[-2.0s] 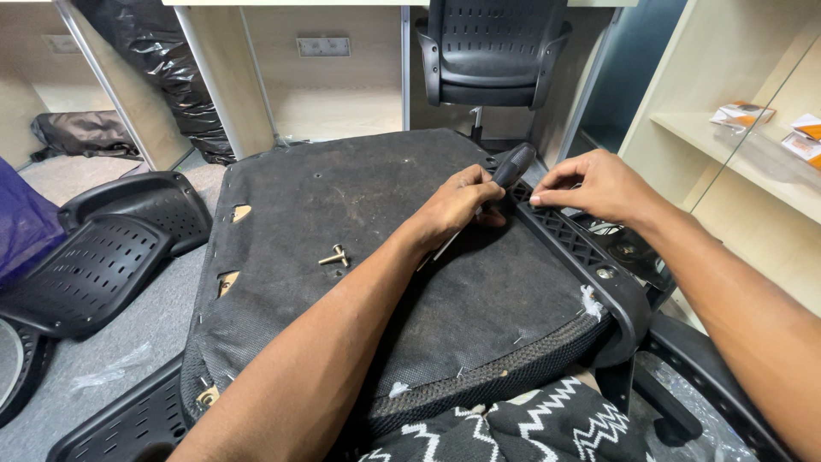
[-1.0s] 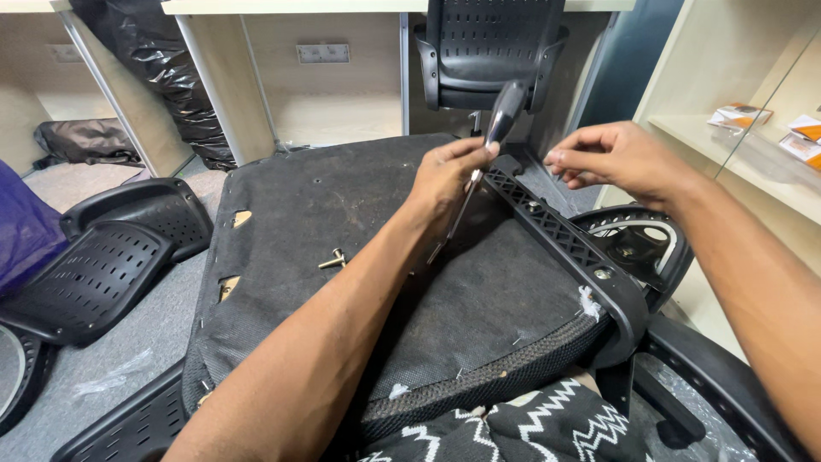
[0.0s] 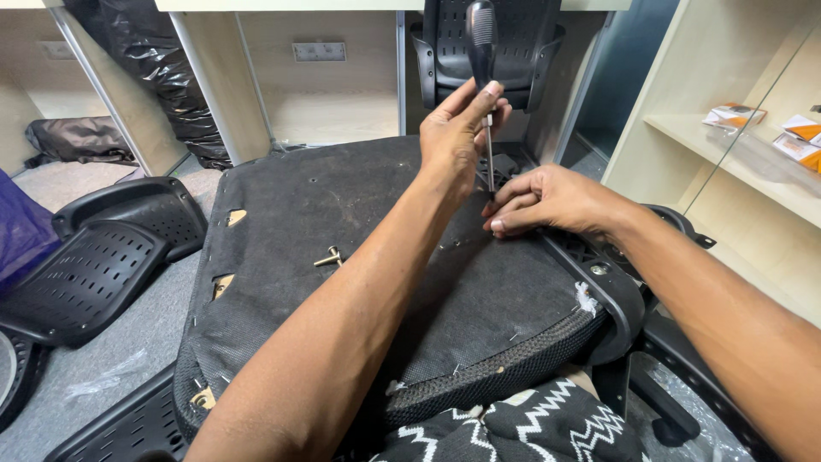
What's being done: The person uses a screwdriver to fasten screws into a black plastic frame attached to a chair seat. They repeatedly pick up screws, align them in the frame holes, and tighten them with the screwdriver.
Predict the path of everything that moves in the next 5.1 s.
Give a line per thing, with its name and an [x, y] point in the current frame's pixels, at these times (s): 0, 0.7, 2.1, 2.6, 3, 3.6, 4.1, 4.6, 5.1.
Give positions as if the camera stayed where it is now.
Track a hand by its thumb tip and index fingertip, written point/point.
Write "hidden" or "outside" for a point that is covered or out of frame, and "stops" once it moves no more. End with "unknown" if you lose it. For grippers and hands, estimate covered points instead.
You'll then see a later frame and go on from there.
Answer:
black-handled screwdriver: [485, 82] [526, 86] [554, 111] [552, 109] [532, 109] [548, 110] [550, 110] [543, 113] [549, 109]
left hand: [495, 88]/[491, 78] [535, 98]/[529, 85] [545, 161]/[535, 150] [541, 158]/[538, 148] [539, 158]/[536, 145] [546, 157]/[552, 145] [546, 153]/[558, 144] [544, 154]/[543, 142] [543, 151]/[557, 139]
right hand: [501, 225]/[488, 216] [539, 172]/[532, 166] [538, 187]/[529, 174] [542, 184]/[532, 181] [537, 187]/[535, 185] [542, 186]/[531, 175] [539, 182]/[531, 184] [537, 184]/[530, 178] [542, 179]/[534, 171]

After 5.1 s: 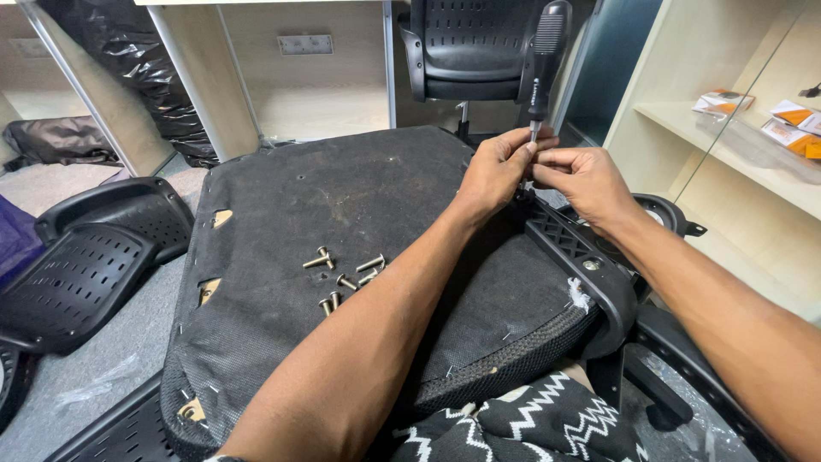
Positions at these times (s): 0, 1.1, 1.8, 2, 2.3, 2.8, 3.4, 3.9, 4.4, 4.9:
black-handled screwdriver: [539, 101] [522, 103] [514, 101] [505, 101] [524, 96] [512, 99] [501, 108] [492, 112] [506, 109] [508, 98]
left hand: [534, 143]/[548, 131] [535, 124]/[514, 100] [527, 104]/[527, 92] [521, 100]/[516, 88] [525, 101]/[529, 76] [526, 86]/[512, 59] [514, 71]/[485, 39] [485, 73]/[461, 50] [518, 74]/[501, 33] [524, 101]/[501, 82]
right hand: [534, 172]/[525, 164] [528, 174]/[516, 167] [526, 167]/[513, 163] [524, 171]/[516, 165] [531, 158]/[514, 151] [523, 160]/[511, 155] [517, 156]/[505, 151] [514, 158]/[501, 150] [522, 158]/[502, 144] [521, 157]/[507, 146]

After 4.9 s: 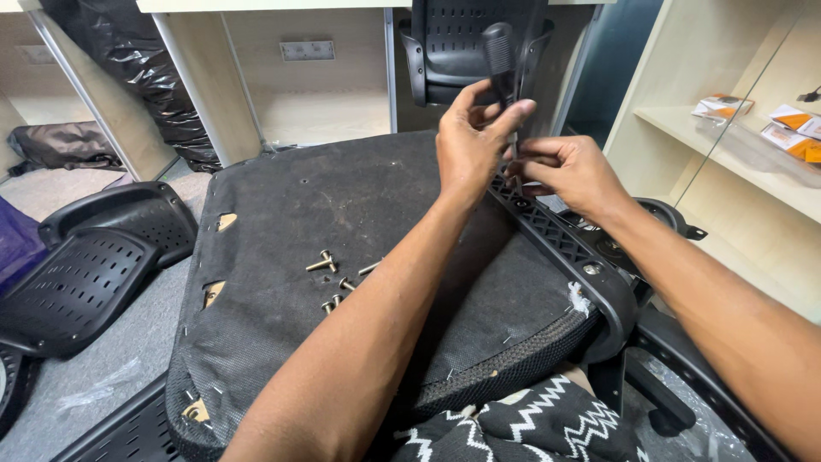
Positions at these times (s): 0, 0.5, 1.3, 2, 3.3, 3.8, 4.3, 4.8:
left hand: [524, 108]/[500, 90] [512, 100]/[518, 83] [508, 99]/[482, 64] [510, 89]/[492, 59] [522, 97]/[518, 80] [522, 107]/[493, 88] [515, 109]/[511, 87] [525, 114]/[496, 84]

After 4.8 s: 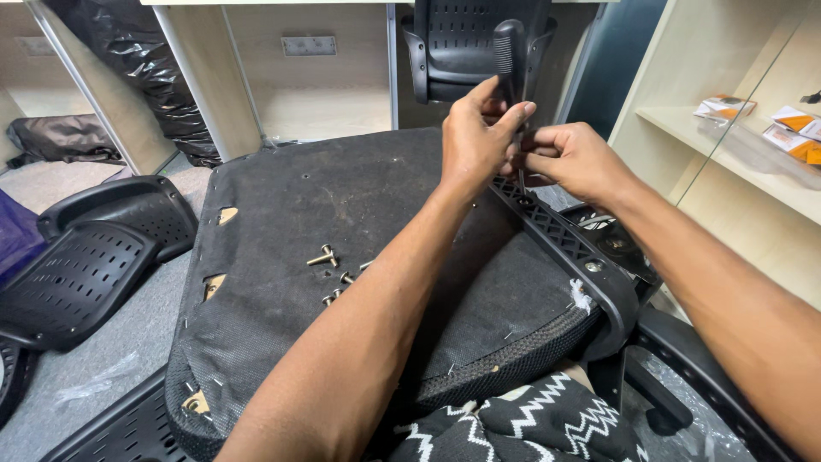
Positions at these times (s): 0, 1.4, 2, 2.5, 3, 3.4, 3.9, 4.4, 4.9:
black-handled screwdriver: [516, 105] [505, 108] [520, 105] [524, 105] [519, 108] [502, 111] [516, 106] [534, 99] [517, 104]
left hand: [529, 108]/[499, 77] [524, 115]/[501, 98] [529, 114]/[527, 96] [535, 117]/[513, 97] [534, 110]/[522, 98] [515, 107]/[503, 96] [533, 102]/[518, 99] [542, 102]/[544, 87] [528, 101]/[523, 91]

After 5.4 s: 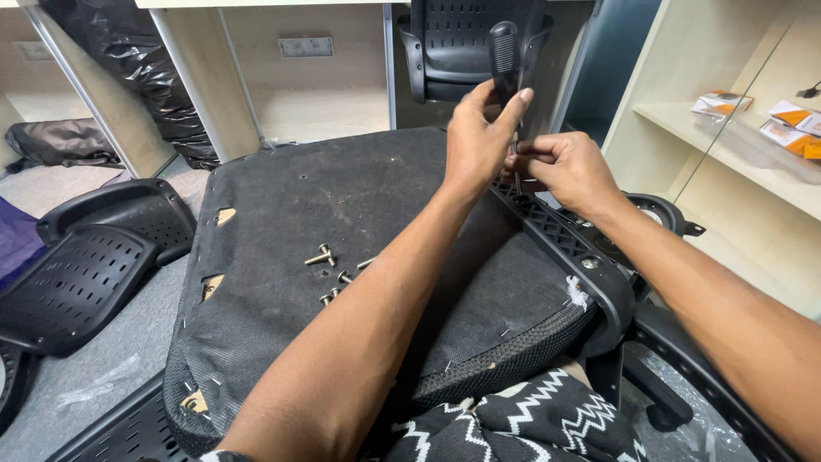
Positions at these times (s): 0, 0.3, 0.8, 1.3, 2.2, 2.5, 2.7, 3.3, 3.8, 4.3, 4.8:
black-handled screwdriver: [511, 107] [506, 111] [499, 112] [518, 109] [527, 105] [529, 101] [531, 103] [532, 100] [548, 96] [538, 100] [558, 97]
left hand: [525, 100]/[510, 89] [520, 94]/[511, 82] [516, 93]/[492, 84] [527, 86]/[505, 36] [540, 79]/[542, 73] [546, 96]/[518, 71] [556, 70]/[525, 42] [545, 72]/[550, 57] [529, 178]/[520, 176] [530, 180]/[524, 172] [532, 180]/[532, 175]
right hand: [516, 160]/[503, 156] [516, 162]/[503, 165] [515, 164]/[505, 158] [518, 146]/[509, 150] [521, 145]/[513, 140] [522, 144]/[520, 139] [521, 149]/[524, 148] [529, 122]/[522, 121] [531, 119]/[537, 120] [540, 36]/[529, 6] [555, 40]/[564, 31]

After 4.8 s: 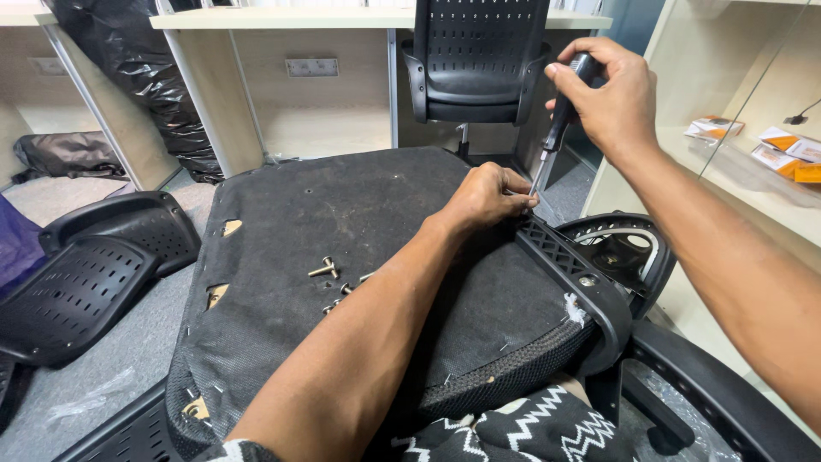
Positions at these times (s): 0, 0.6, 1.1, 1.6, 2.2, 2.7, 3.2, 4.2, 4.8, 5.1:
black-handled screwdriver: [558, 126] [555, 123] [548, 123] [544, 124] [556, 131] [543, 128] [547, 135] [544, 126] stops
right hand: [555, 73]/[563, 65] [557, 67]/[555, 66] [562, 49]/[537, 47] [534, 57]/[541, 57] [549, 56]/[558, 62] [554, 32]/[527, 45] [563, 26]/[551, 63] [539, 43]/[521, 53] [538, 32]/[538, 67] [527, 29]/[516, 49]

